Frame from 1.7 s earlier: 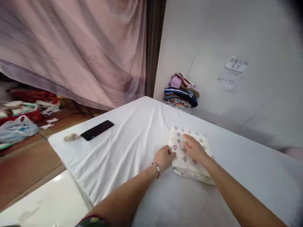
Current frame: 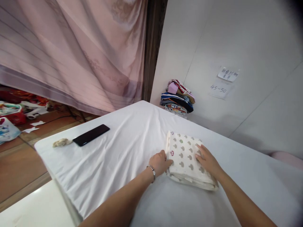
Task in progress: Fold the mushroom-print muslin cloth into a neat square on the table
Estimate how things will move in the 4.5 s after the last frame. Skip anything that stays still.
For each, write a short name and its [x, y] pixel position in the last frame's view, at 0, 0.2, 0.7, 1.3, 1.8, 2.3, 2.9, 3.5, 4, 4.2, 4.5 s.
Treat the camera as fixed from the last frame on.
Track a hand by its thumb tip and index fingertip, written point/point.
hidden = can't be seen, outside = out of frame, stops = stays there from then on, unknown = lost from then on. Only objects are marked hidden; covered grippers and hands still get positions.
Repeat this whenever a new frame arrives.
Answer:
folded white mushroom-print muslin cloth: [188, 157] [189, 158] [188, 164] [189, 166] [190, 166] [189, 165] [190, 164] [187, 162] [187, 162] [185, 165] [183, 163]
left hand: [171, 161]/[166, 160] [170, 159]/[165, 153] [168, 162]/[163, 155] [175, 178]/[176, 166] [178, 183]/[181, 179] [176, 176]/[181, 177] [177, 187]/[180, 182] [196, 194]/[196, 179] [193, 199]/[195, 177] [190, 198]/[194, 178] [189, 202]/[193, 179]
right hand: [196, 155]/[196, 146] [205, 163]/[207, 155] [208, 178]/[212, 169] [200, 208]/[195, 186] [208, 203]/[201, 192] [201, 194]/[197, 192] [198, 204]/[193, 192] [200, 206]/[193, 194] [198, 176]/[192, 168] [191, 153]/[191, 143] [188, 154]/[190, 147]

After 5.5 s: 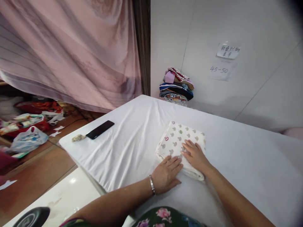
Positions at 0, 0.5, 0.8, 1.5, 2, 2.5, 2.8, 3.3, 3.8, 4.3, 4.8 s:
folded white mushroom-print muslin cloth: [182, 146] [184, 148] [183, 148] [182, 149] [175, 151] [178, 148] [185, 151] [182, 151] [181, 150] [183, 152] [185, 153]
left hand: [181, 184]/[185, 167] [164, 142]/[162, 141] [164, 142]/[161, 139] [168, 139]/[161, 135] [159, 137]/[153, 134] [162, 131]/[158, 124] [169, 130]/[167, 125] [176, 148]/[173, 136] [172, 152]/[170, 140] [153, 155]/[154, 157] [162, 166]/[158, 164]
right hand: [183, 153]/[181, 145] [196, 154]/[197, 145] [195, 154]/[198, 145] [199, 158]/[207, 153] [198, 142]/[197, 136] [195, 143]/[196, 145] [205, 155]/[205, 153] [182, 141]/[183, 132] [182, 157]/[179, 144] [175, 170]/[170, 162] [167, 171]/[163, 161]

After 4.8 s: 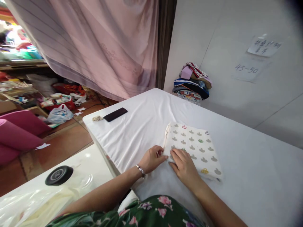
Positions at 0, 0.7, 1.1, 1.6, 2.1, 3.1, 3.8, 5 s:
folded white mushroom-print muslin cloth: [193, 149] [190, 148] [191, 148] [191, 148] [191, 148] [191, 147] [187, 147] [203, 148]
left hand: [167, 156]/[164, 154] [168, 131]/[166, 134] [173, 123]/[170, 127] [174, 122]/[171, 120] [178, 124]/[176, 120] [182, 123]/[182, 122] [184, 131]/[184, 125] [186, 136]/[180, 128]
right hand: [172, 162]/[169, 152] [170, 164]/[165, 153] [167, 165]/[162, 154] [166, 165]/[162, 154] [167, 165]/[162, 154] [167, 166]/[162, 154] [193, 147]/[194, 139] [212, 145]/[213, 138]

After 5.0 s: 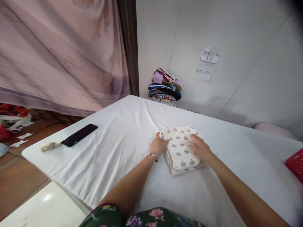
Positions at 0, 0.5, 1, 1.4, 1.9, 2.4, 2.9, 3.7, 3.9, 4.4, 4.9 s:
left hand: [167, 140]/[160, 134] [165, 140]/[160, 133] [165, 136]/[158, 131] [165, 134]/[162, 132] [163, 134]/[162, 132] [162, 131]/[161, 130] [173, 139]/[172, 132] [172, 138]/[171, 131] [172, 138]/[171, 131] [189, 163]/[188, 148] [182, 170]/[185, 156]
right hand: [190, 143]/[190, 136] [166, 168]/[164, 157] [169, 169]/[163, 159] [168, 169]/[162, 160] [168, 168]/[162, 161] [168, 171]/[160, 163] [166, 169]/[161, 163] [204, 146]/[206, 140] [208, 148]/[209, 146] [215, 158]/[213, 150] [215, 158]/[213, 149]

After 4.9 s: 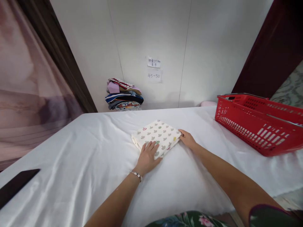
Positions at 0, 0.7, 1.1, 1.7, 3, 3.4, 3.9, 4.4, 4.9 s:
left hand: [160, 158]/[159, 145] [161, 161]/[159, 146] [161, 161]/[159, 146] [160, 164]/[159, 148] [167, 168]/[159, 149] [166, 168]/[159, 149] [167, 170]/[159, 149] [152, 137]/[149, 131] [144, 136]/[137, 133]
right hand: [181, 136]/[177, 130] [181, 138]/[177, 134] [180, 137]/[176, 133] [182, 138]/[178, 131] [128, 144]/[129, 136] [139, 131]/[140, 124] [142, 131]/[142, 124] [146, 129]/[147, 122] [155, 127]/[155, 122]

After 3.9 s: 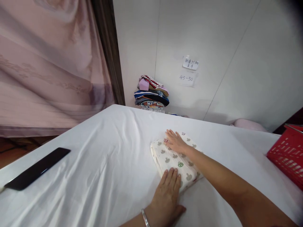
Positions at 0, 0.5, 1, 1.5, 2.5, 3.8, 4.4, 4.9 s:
left hand: [187, 211]/[182, 175] [176, 157]/[173, 146] [165, 149]/[158, 141] [161, 144]/[155, 145] [159, 145]/[155, 144] [173, 174]/[173, 160] [182, 183]/[180, 164] [172, 168]/[168, 154]
right hand: [164, 142]/[165, 132] [169, 140]/[171, 131] [179, 139]/[180, 132] unknown

